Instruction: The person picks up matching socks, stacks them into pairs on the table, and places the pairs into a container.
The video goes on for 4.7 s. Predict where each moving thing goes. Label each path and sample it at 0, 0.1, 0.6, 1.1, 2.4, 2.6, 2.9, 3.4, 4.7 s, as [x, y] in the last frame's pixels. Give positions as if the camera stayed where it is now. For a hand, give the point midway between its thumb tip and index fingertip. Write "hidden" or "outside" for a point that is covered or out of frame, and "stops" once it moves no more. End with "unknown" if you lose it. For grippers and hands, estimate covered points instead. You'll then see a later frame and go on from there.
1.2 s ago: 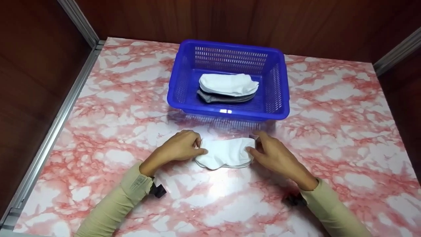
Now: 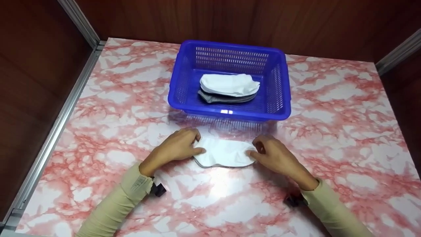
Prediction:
pair of white socks: [225, 153] [225, 154] [227, 156] [227, 151] [230, 113] [231, 105] [231, 91] [230, 79] [231, 73]
left hand: [206, 143] [205, 145] [210, 142] [208, 141] [209, 104] [210, 95] [213, 82] [214, 72] [214, 66]
right hand: [254, 148] [254, 152] [254, 151] [255, 146] [263, 108] [264, 98] [263, 84] [258, 74] [256, 69]

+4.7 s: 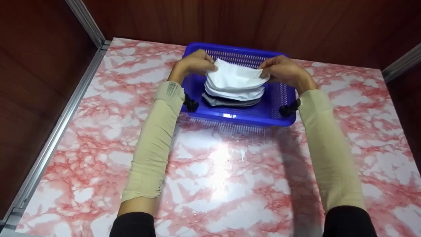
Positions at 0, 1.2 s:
pair of white socks: [236, 76] [233, 89]
left hand: [220, 69] [214, 80]
right hand: [262, 73] [258, 86]

